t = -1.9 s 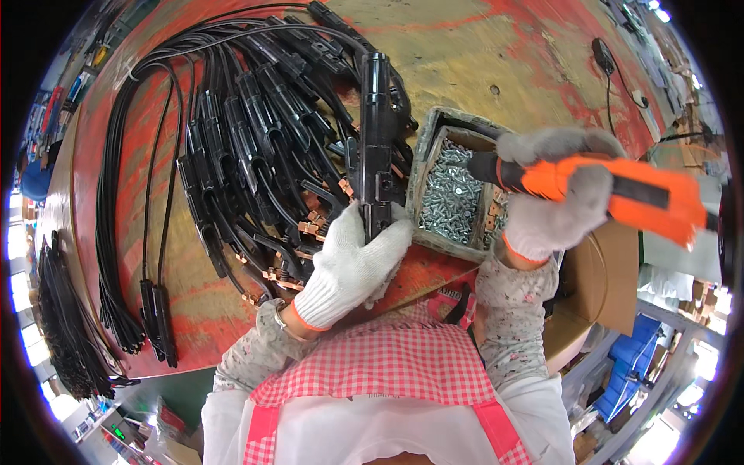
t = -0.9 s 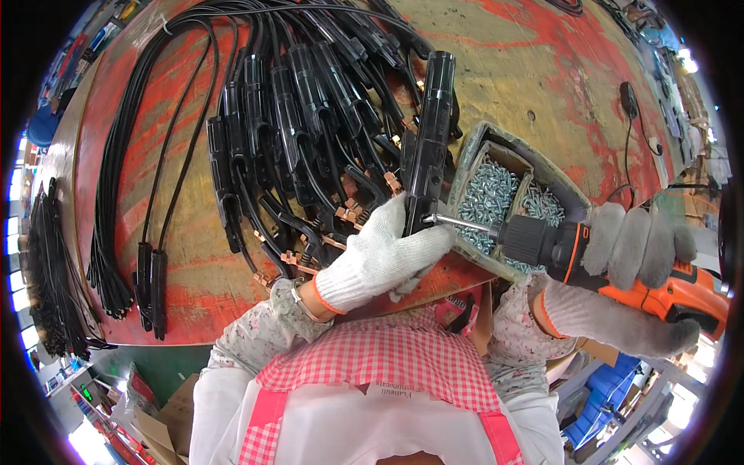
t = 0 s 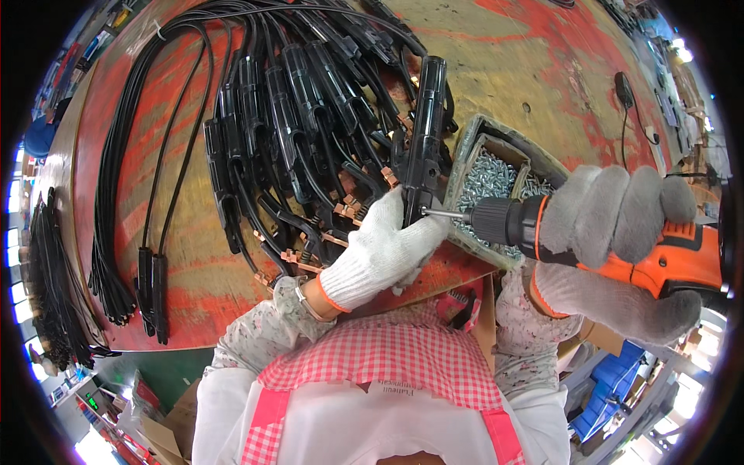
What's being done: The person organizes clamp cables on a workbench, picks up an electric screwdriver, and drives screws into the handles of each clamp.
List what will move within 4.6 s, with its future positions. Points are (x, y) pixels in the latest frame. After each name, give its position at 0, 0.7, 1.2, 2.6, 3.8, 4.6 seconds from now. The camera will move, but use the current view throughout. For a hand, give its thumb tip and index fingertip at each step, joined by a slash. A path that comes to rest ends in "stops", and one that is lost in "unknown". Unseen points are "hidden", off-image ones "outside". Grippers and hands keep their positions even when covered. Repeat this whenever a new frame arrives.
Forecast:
orange electric screwdriver: (610, 242) (638, 260) (632, 254) (612, 240) stops
black clamp with cable: (424, 142) (412, 124) (360, 83) (419, 139) stops
left hand: (446, 222)/(433, 224) (391, 172)/(408, 210) (309, 143)/(355, 128) (441, 199)/(420, 180) (442, 199)/(425, 183) (446, 224)/(426, 181)
right hand: (668, 351)/(671, 218) (657, 251)/(660, 217) (633, 245)/(636, 216) (695, 347)/(690, 187) (684, 355)/(679, 194) (691, 343)/(675, 188)

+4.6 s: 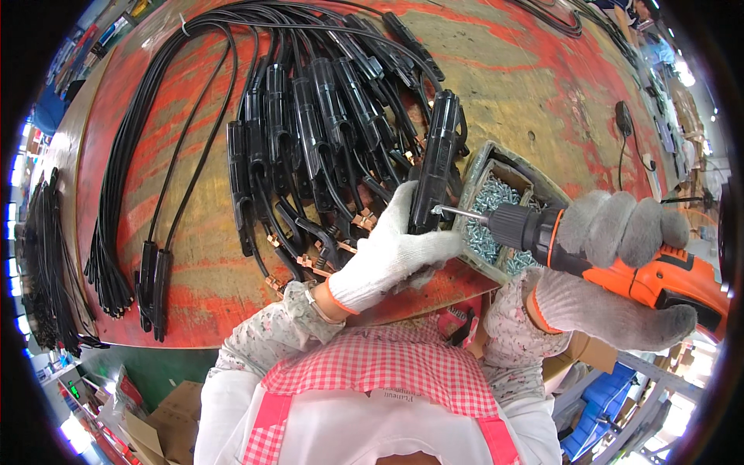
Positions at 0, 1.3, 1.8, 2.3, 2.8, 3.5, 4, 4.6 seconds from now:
orange electric screwdriver: (604, 250) (605, 264) (605, 253) (606, 192) (603, 186) (562, 245) (570, 246) (318, 95)
black clamp with cable: (436, 163) (437, 163) (436, 164) (439, 163) (440, 161) (254, 147) (177, 296) (177, 296)
black clamp with cable: (238, 171) (238, 171) (238, 171) (238, 171) (238, 171) (236, 168) (234, 167) (249, 182)
left hand: (458, 240)/(438, 200) (440, 195)/(438, 205) (412, 185)/(429, 250) (413, 182)/(431, 244) (422, 183)/(435, 211) (256, 225)/(242, 204) (256, 202)/(226, 182) (233, 181)/(285, 200)
right hand: (679, 338)/(661, 209) (665, 366)/(677, 253) (667, 373)/(675, 234) (678, 285)/(641, 95) (695, 232)/(642, 98) (555, 274)/(542, 200) (576, 275)/(547, 191) (292, 164)/(309, 96)

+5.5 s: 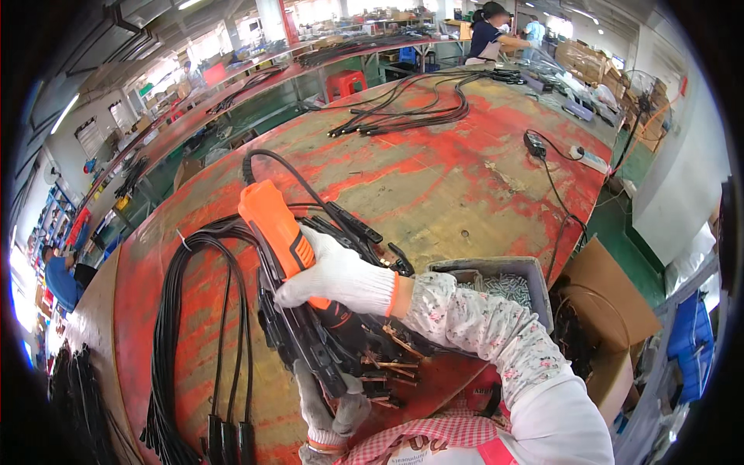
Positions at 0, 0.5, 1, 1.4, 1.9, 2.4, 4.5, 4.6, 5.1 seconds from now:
orange electric screwdriver: (291, 250) (321, 248) (335, 260) (398, 241) (541, 246) (521, 246) (509, 287) (505, 289) (486, 285)
black clamp with cable: (308, 343) (309, 314) (327, 314) (326, 314) (388, 290) (394, 292) stops
left hand: (292, 368)/(337, 362) (284, 332)/(333, 319) (309, 330)/(363, 345) (374, 368)/(368, 360) (426, 326)/(426, 331) (432, 328)/(430, 336) stops
right hand: (280, 303)/(273, 248) (304, 286)/(294, 251) (314, 299)/(313, 264) (374, 240)/(386, 204) (533, 229)/(539, 215) (500, 238)/(512, 214) (600, 277)/(537, 228) (593, 286)/(529, 233) (564, 308)/(501, 266)

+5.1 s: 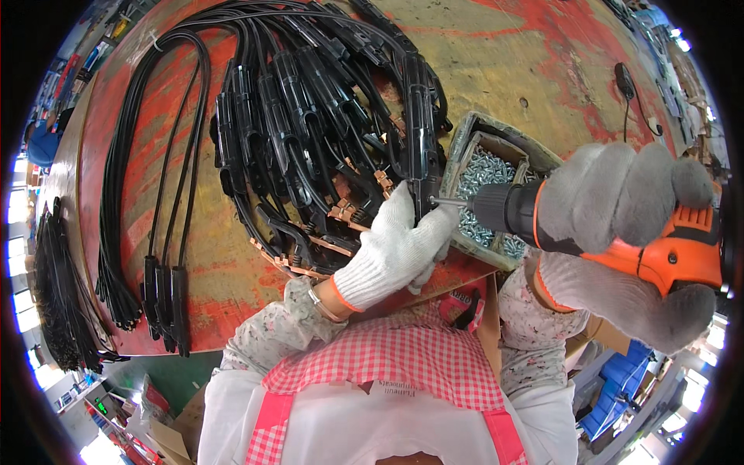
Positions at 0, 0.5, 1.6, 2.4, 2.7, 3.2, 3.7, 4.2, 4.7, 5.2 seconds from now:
orange electric screwdriver: (604, 227) (625, 209) (649, 248) (610, 222) (600, 236) (595, 221) (566, 105) (543, 64) (584, 205) (540, 245)
black clamp with cable: (418, 134) (426, 138) (413, 102) (388, 120) (388, 120) (386, 120) (386, 127) (379, 125) (151, 287) (136, 299)
left hand: (452, 212)/(438, 214) (453, 211)/(439, 221) (339, 166)/(359, 157) (433, 182)/(400, 149) (431, 185)/(404, 154) (433, 182)/(403, 155) (426, 179)/(402, 167) (422, 177)/(400, 170) (174, 285)/(163, 292) (160, 242)/(145, 233)
right hand: (667, 366)/(668, 235) (691, 327)/(681, 100) (666, 241)/(654, 206) unknown

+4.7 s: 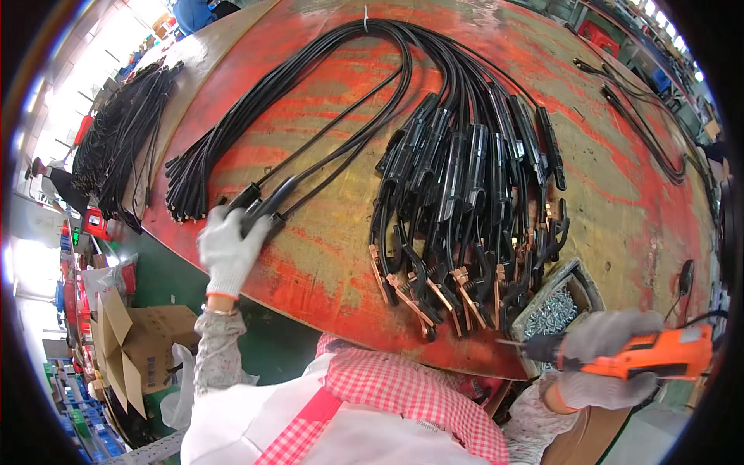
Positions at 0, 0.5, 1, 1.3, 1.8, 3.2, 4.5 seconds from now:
orange electric screwdriver: (622, 352) (586, 365) (581, 381) (579, 387) (581, 392) (585, 284) (465, 155)
black clamp with cable: (265, 209) (248, 200) stops
black clamp with cable: (392, 153) (392, 153) (393, 149) (381, 139) (375, 129) (444, 155) (429, 191)
black clamp with cable: (409, 151) (409, 151) (413, 147) (386, 171) (398, 166) stops
left hand: (272, 221)/(253, 217) (282, 179)/(275, 161) (410, 125)/(409, 111) (374, 150)/(387, 131) (365, 148)/(363, 122) (451, 191)/(437, 204) (364, 282)/(362, 282)
right hand: (649, 393)/(645, 331) (560, 390)/(585, 320) (532, 399)/(580, 335) (539, 405)/(582, 336) (546, 408)/(589, 343) (539, 289)/(570, 242) (431, 165)/(448, 145)

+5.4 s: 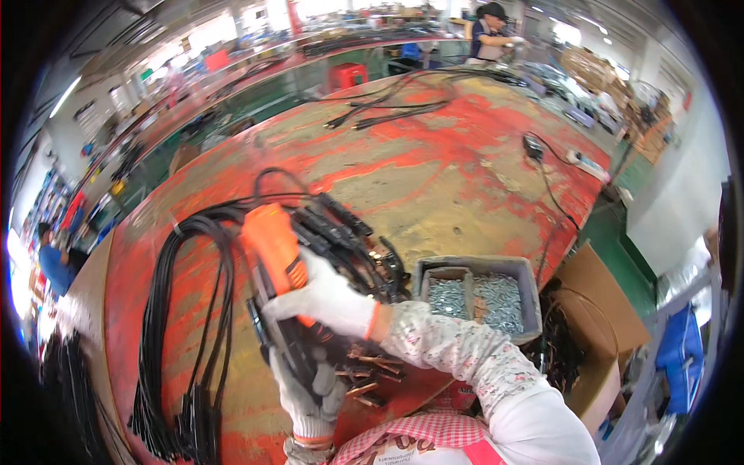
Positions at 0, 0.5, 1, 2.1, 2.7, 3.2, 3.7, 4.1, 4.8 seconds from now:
orange electric screwdriver: (285, 265) (271, 258) (510, 187) (517, 270) (498, 273) (492, 274) (496, 277) (459, 261) (563, 243)
black clamp with cable: (291, 343) (277, 333) (303, 300) (376, 284) (373, 283) (371, 283) (371, 283) (374, 285) (306, 269)
left hand: (270, 348)/(310, 348) (264, 349)/(301, 345) (352, 367)/(344, 353) (424, 319)/(420, 326) (424, 320)/(418, 327) (423, 319)/(419, 333) (423, 319)/(420, 331) (419, 319)/(415, 332) (302, 302)/(330, 315)
right hand: (270, 310)/(271, 264) (257, 300)/(270, 246) (503, 183)/(516, 150) (596, 252)/(541, 225) (582, 253)/(516, 215) (582, 260)/(515, 221) (583, 265)/(514, 216) (532, 252)/(447, 210) (561, 229)/(553, 210)

